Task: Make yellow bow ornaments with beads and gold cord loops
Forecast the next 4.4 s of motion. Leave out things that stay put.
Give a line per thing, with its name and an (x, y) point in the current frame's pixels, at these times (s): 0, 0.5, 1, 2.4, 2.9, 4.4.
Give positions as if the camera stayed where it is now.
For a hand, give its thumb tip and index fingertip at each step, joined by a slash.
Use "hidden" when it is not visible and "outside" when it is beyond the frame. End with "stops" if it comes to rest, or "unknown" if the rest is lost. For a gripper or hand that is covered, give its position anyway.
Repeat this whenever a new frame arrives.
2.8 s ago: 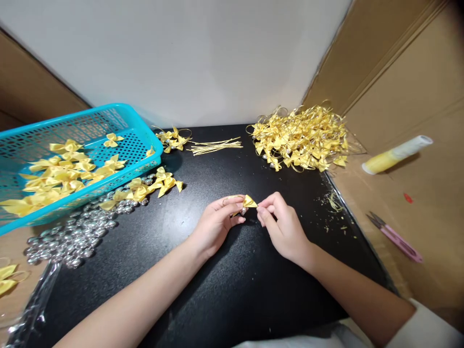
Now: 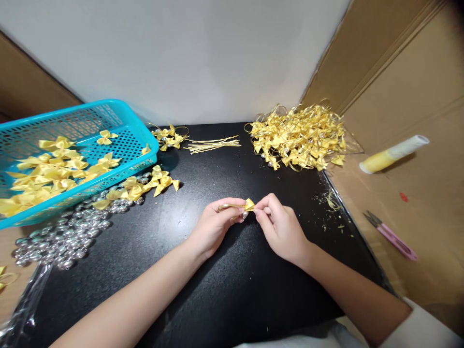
left hand: (248, 210)/(246, 206) (248, 210)/(248, 205) (249, 211)/(245, 209) (249, 212)/(246, 209) (250, 213)/(248, 208) (252, 215)/(238, 215)

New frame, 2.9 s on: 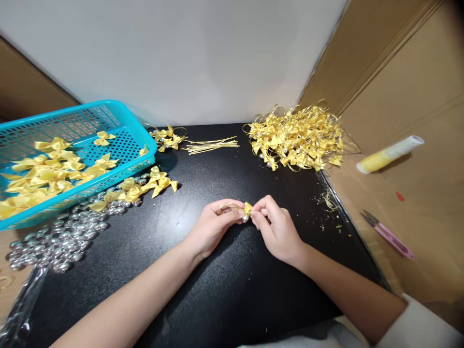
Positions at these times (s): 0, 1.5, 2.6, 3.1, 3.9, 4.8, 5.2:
left hand: (248, 213)/(247, 209) (251, 215)/(237, 216) (245, 211)/(235, 210) (241, 206)/(228, 207) (243, 210)/(230, 208) (246, 214)/(236, 209) (247, 211)/(237, 207)
right hand: (254, 212)/(255, 218) (250, 210)/(247, 214) (255, 212)/(253, 211) (335, 209)/(346, 213) (255, 207)/(259, 211) (247, 211)/(248, 216) (248, 209)/(246, 214)

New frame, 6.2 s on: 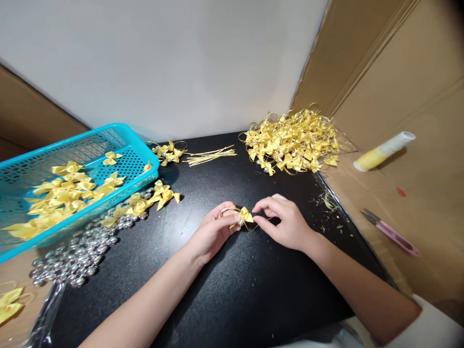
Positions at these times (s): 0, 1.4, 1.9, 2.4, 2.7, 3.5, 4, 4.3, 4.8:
left hand: (243, 216)/(235, 212) (243, 211)/(242, 210) (246, 213)/(242, 205) (245, 211)/(243, 206) (245, 211)/(244, 208) (245, 211)/(244, 208) (243, 210)/(240, 211) stops
right hand: (255, 217)/(253, 217) (264, 209)/(262, 207) (251, 217)/(250, 222) (252, 217)/(250, 224) (253, 217)/(250, 225) (253, 216)/(251, 223) (253, 217)/(252, 226) (252, 217)/(251, 225) (250, 216)/(251, 222)

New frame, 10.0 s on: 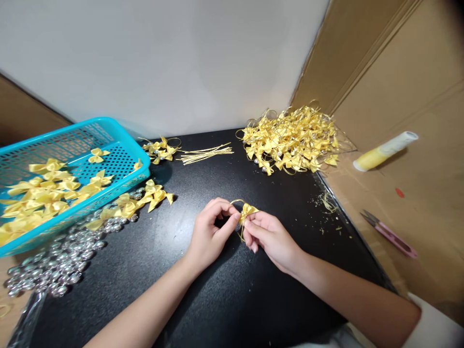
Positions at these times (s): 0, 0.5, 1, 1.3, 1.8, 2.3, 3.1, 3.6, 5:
yellow ribbon bow with silver bead and gold cord: (247, 212) (247, 212) (244, 211) (245, 211) (245, 210) (243, 211) (230, 201) (241, 214) (246, 218)
left hand: (237, 214)/(236, 221) (238, 215)/(237, 222) (239, 215)/(238, 224) (243, 218)/(241, 222) (244, 217)/(242, 223) (243, 218)/(238, 227) (230, 208)/(225, 216) (241, 219)/(235, 228) (246, 227)/(239, 233)
right hand: (241, 219)/(244, 228) (242, 220)/(246, 229) (242, 217)/(245, 227) (242, 219)/(246, 226) (246, 219)/(247, 226) (248, 220)/(247, 228) (268, 218)/(275, 233) (247, 218)/(243, 214) (247, 224)/(249, 221)

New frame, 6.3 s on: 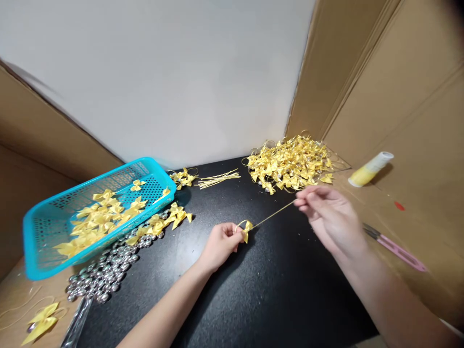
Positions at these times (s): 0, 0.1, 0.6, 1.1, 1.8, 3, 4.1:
left hand: (245, 235)/(242, 241) (246, 235)/(242, 241) (244, 234)/(244, 240) (246, 234)/(246, 242) (248, 235)/(246, 244) (244, 240)/(243, 245) (237, 213)/(232, 220)
right hand: (304, 196)/(303, 193) (317, 189)/(320, 185) (284, 203)/(280, 209) (250, 236)/(246, 234) (250, 236)/(246, 237) (255, 230)/(258, 231) (262, 189)/(264, 188)

